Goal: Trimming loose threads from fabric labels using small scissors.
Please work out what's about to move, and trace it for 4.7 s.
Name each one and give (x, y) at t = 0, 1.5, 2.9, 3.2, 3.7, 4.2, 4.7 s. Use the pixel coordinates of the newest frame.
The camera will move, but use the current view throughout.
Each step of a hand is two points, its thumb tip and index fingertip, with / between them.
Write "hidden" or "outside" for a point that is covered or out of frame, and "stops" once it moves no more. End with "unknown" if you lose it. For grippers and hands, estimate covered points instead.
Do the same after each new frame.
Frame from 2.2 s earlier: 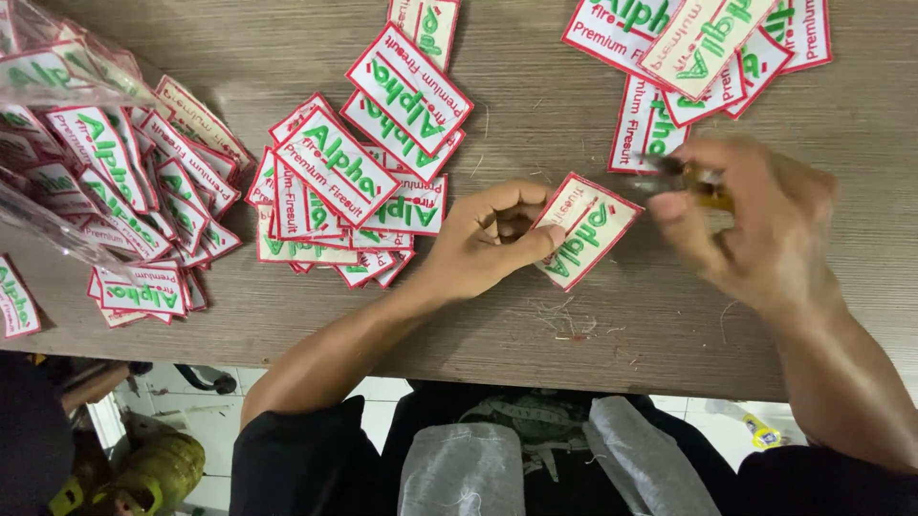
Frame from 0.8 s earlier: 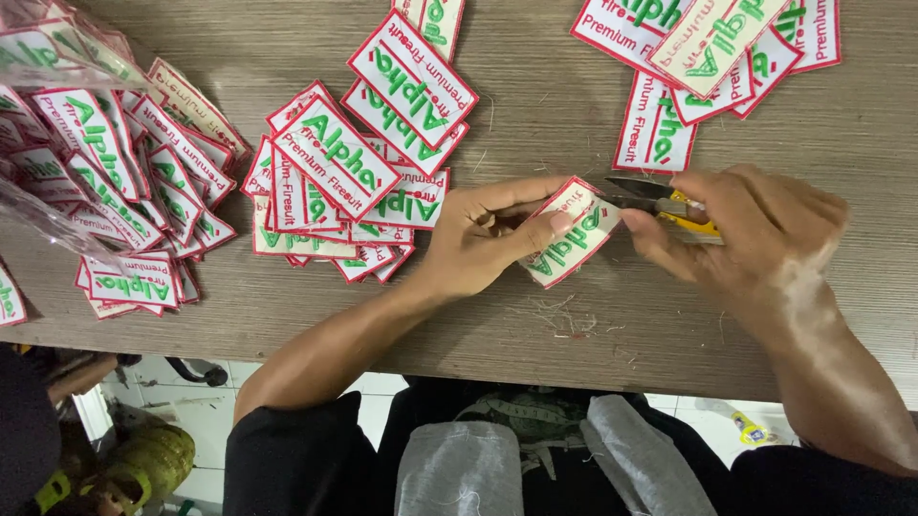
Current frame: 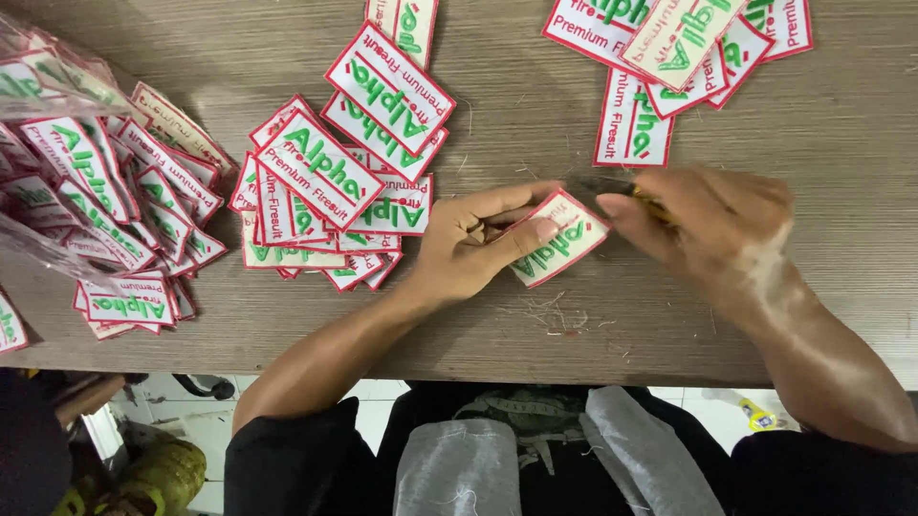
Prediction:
red-bordered Alpha fabric label: (555, 238) (541, 235) (565, 218) (564, 183) (557, 184) (560, 199) (574, 209)
yellow-handled thread snips: (634, 196) (618, 215) (657, 187) (673, 173) (626, 208) (620, 216) (679, 178)
left hand: (551, 230)/(560, 189) (538, 218)/(545, 177) (545, 239)/(562, 210) (536, 224)/(546, 178) (534, 223)/(543, 167) (536, 228)/(547, 168) (542, 238)/(559, 178)
right hand: (602, 204)/(644, 195) (588, 220)/(629, 221) (597, 183)/(614, 217) (658, 197)/(670, 155) (591, 218)/(635, 184) (585, 224)/(620, 200) (594, 239)/(626, 151)

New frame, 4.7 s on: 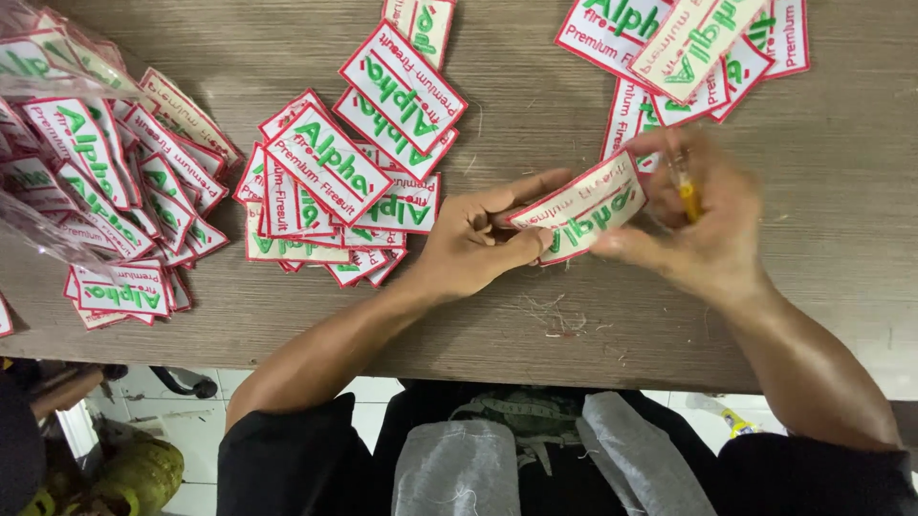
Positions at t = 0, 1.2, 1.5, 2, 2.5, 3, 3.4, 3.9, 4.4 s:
red-bordered Alpha fabric label: (581, 209) (631, 180) (622, 180) (558, 219) (579, 245) (576, 245) (577, 247) (577, 246) (573, 234)
yellow-handled thread snips: (684, 182) (765, 144) (749, 148) (620, 308) (632, 202) (609, 217) (606, 219) (617, 217) (635, 203)
left hand: (549, 236)/(567, 179) (554, 247)/(571, 196) (561, 312)/(564, 309) (535, 214)/(541, 183) (539, 213)/(544, 202) (543, 216)/(550, 206) (546, 218)/(556, 210) (545, 221)/(556, 214) (532, 201)/(537, 193)
right hand: (600, 239)/(633, 154) (691, 152)/(711, 148) (678, 153)/(703, 158) (592, 238)/(574, 253) (628, 211)/(612, 194) (587, 220)/(596, 230) (587, 219)/(604, 235) (590, 214)/(600, 238) (604, 218)/(608, 211)

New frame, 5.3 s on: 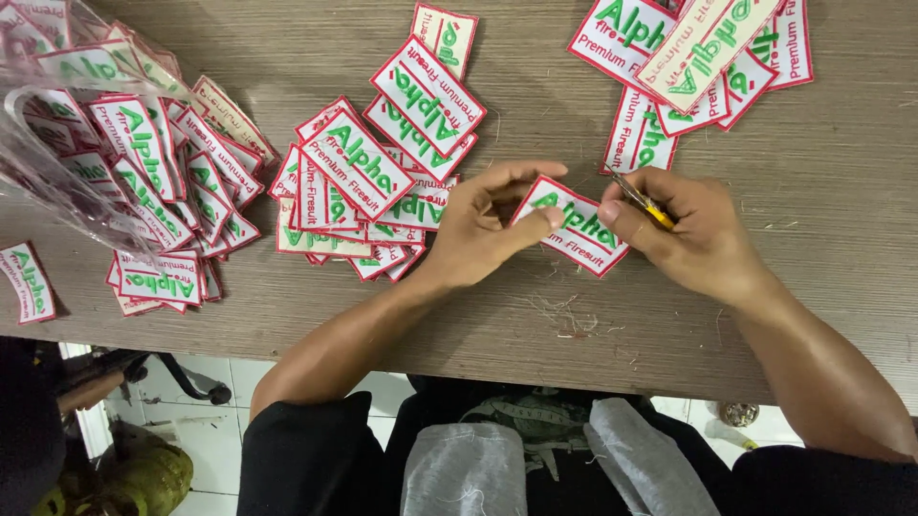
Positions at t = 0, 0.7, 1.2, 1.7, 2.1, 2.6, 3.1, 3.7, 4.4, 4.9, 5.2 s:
red-bordered Alpha fabric label: (574, 226) (567, 195) (592, 207) (603, 282) (600, 332) (625, 392) (636, 448) (628, 397) (624, 473) (609, 486) (608, 495)
yellow-handled thread snips: (644, 202) (631, 207) (644, 242) (632, 314) (615, 347) (641, 413) (640, 447) (722, 431) (674, 511) (648, 490) (647, 491)
left hand: (561, 214)/(561, 176) (538, 188)/(538, 152) (552, 231)/(551, 173) (566, 315)/(556, 270) (550, 335)/(549, 313) (572, 413)/(576, 375) (596, 463)/(599, 422) (555, 425)/(571, 408) (567, 457)/(583, 433) (570, 465)/(579, 462) (578, 467)/(587, 467)
right hand: (606, 207)/(610, 218) (596, 215)/(638, 178) (608, 252)/(654, 227) (600, 320)/(643, 303) (583, 352)/(625, 338) (601, 410)/(644, 405) (632, 450)/(638, 455) (665, 402)/(659, 411) (648, 510)/(698, 500) (616, 480)/(655, 470) (616, 494)/(652, 467)

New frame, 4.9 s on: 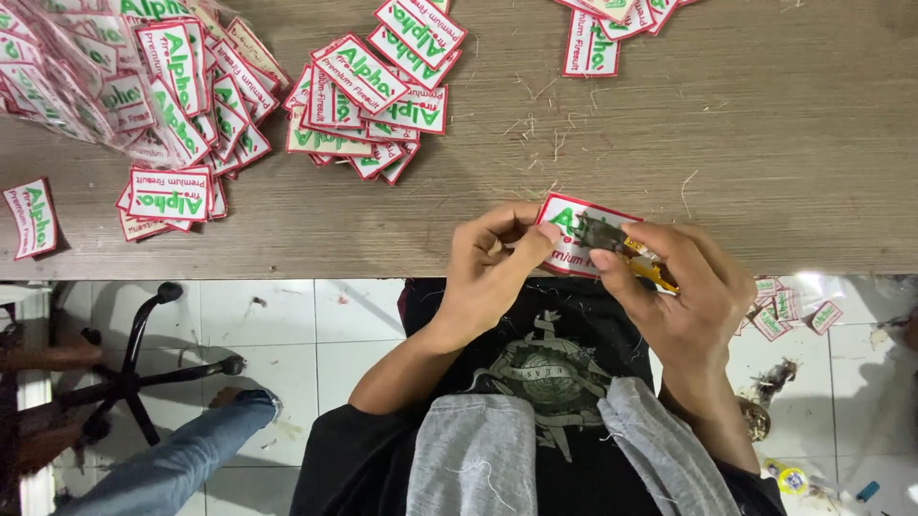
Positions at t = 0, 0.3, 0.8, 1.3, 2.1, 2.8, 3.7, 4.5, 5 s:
red-bordered Alpha fabric label: (591, 241) (592, 258) (591, 263) (580, 281) (559, 279) (569, 292) (542, 314) (532, 316) (539, 303)
yellow-handled thread snips: (627, 251) (626, 253) (678, 253) (667, 264) (626, 270) stops
left hand: (554, 226)/(562, 230) (562, 234)/(571, 238) (557, 243)/(562, 243) (554, 246)/(568, 227) (556, 258)/(559, 209) (559, 265)/(569, 264) (557, 276)/(560, 286) (558, 281)/(565, 273) (555, 264)/(555, 282)
right hand: (598, 248)/(630, 233) (600, 260)/(628, 234) (608, 280)/(656, 225) (628, 269)/(630, 244) (599, 274)/(635, 265) (596, 274)/(634, 265) (592, 286)/(636, 269) (600, 293)/(629, 260) (588, 290)/(631, 261)

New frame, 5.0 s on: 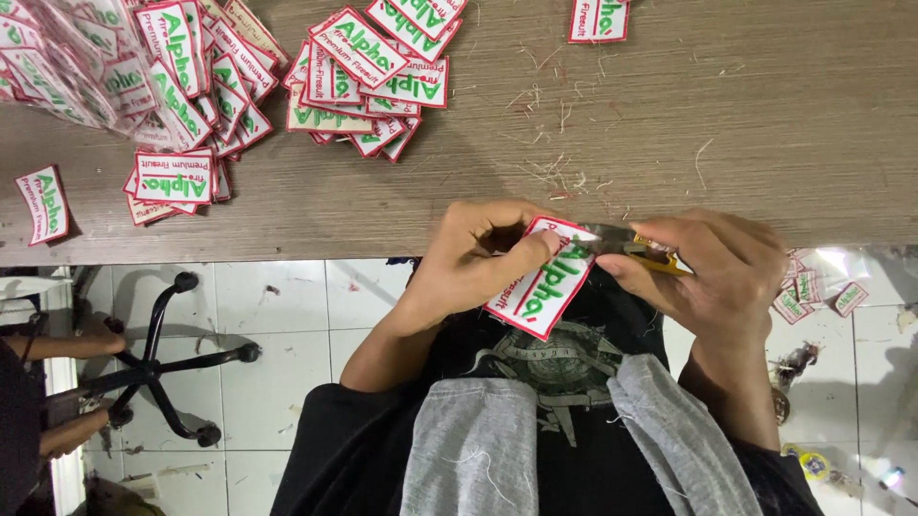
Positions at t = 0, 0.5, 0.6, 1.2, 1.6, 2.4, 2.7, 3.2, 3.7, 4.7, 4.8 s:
red-bordered Alpha fabric label: (542, 277) (538, 285) (536, 286) (552, 280) (561, 268) (580, 212) (651, 175) (597, 188) (611, 164) (578, 179) (577, 184)
yellow-handled thread snips: (634, 248) (626, 249) (625, 250) (675, 240) (725, 193) (696, 203) (787, 179) (698, 197) (704, 185) (622, 194) (620, 199)
left hand: (558, 235)/(559, 254) (562, 241)/(560, 259) (560, 240)/(557, 261) (563, 238)/(562, 252) (561, 237)/(567, 235) (533, 232)/(530, 215) (457, 168)/(420, 112) (565, 202)/(559, 170) (556, 199)/(554, 170) (531, 188)/(554, 164) (531, 186)/(554, 168)
right hand: (595, 263)/(640, 233) (588, 260)/(633, 237) (588, 261)/(635, 236) (624, 286)/(648, 218) (685, 174)/(657, 190) (641, 182)/(631, 196) (730, 164)/(716, 181) (644, 191)/(642, 205) (662, 176)/(635, 179) (595, 193)/(628, 179) (593, 196)/(627, 179)

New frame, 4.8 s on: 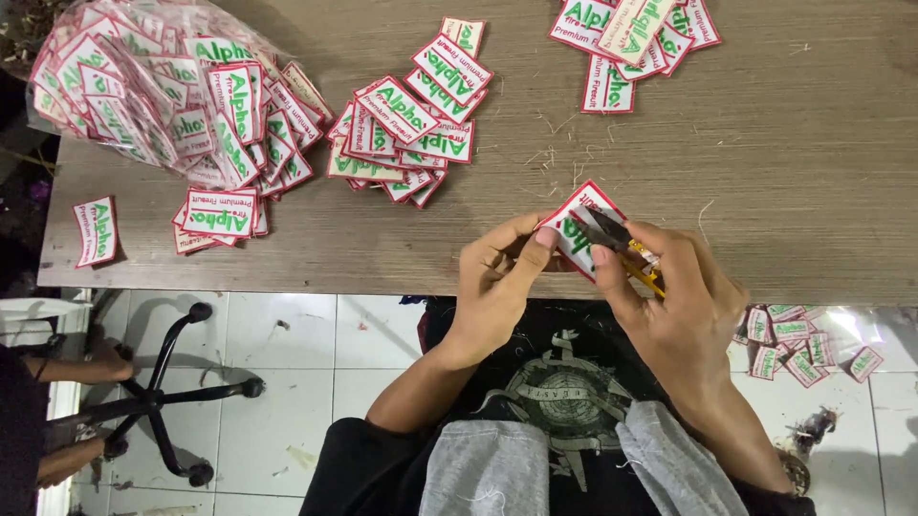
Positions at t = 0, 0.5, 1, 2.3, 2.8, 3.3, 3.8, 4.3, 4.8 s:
red-bordered Alpha fabric label: (590, 234) (586, 248) (581, 246) (599, 236) (598, 238) (601, 234) (584, 244) (582, 258) (587, 264)
yellow-handled thread snips: (628, 248) (622, 252) (621, 260) (629, 263) (628, 261) (632, 278) (619, 256) (619, 269) (615, 266)
left hand: (549, 234)/(569, 219) (553, 245)/(566, 233) (558, 235)/(562, 222) (558, 244)/(565, 224) (562, 249)/(568, 231) (567, 233)/(571, 226) (571, 234)/(569, 223) (569, 244)/(570, 233) (565, 254)/(577, 247)
right hand: (604, 245)/(634, 231) (593, 252)/(627, 238) (591, 255)/(625, 236) (598, 256)/(644, 253) (598, 254)/(642, 250) (601, 287)/(636, 271) (594, 251)/(622, 249) (596, 262)/(623, 265) (597, 269)/(625, 279)

